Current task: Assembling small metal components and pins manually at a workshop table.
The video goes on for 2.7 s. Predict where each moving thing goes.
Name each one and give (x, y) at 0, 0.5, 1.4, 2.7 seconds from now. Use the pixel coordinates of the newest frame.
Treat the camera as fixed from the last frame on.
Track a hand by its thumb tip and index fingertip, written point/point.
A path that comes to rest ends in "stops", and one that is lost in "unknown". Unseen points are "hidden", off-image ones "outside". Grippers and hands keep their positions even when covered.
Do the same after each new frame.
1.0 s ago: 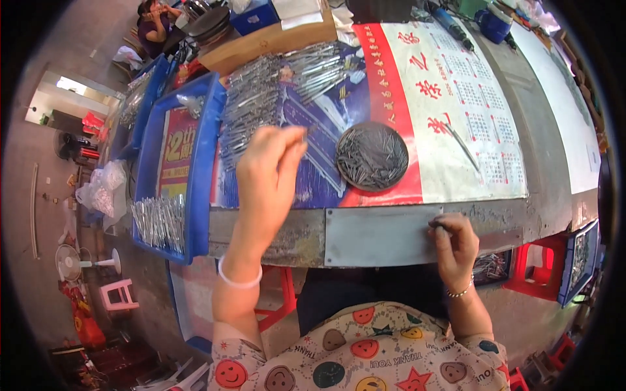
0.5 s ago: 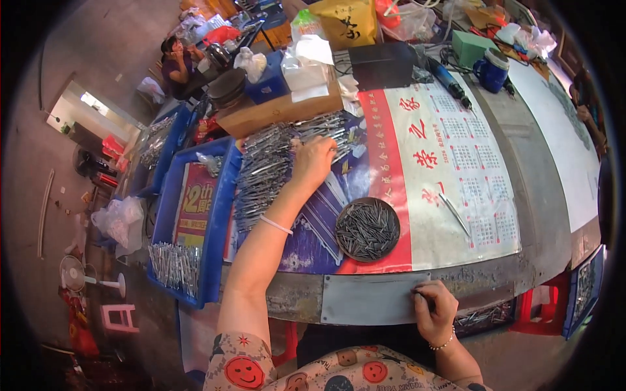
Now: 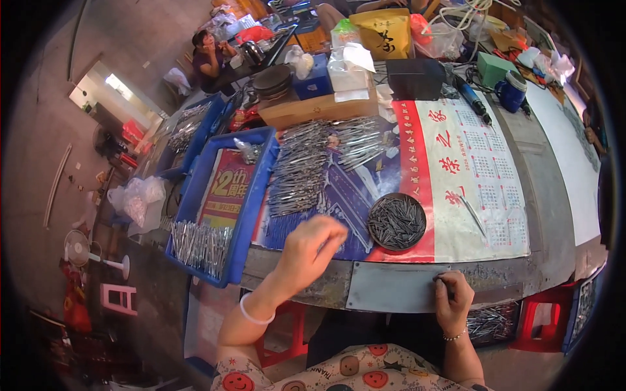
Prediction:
thin silver metal piece: (341, 235) (215, 271) (213, 241) hidden
left hand: (340, 238)/(341, 233) (215, 282)/(213, 275) (211, 255)/(211, 244) (200, 252)/(189, 237)

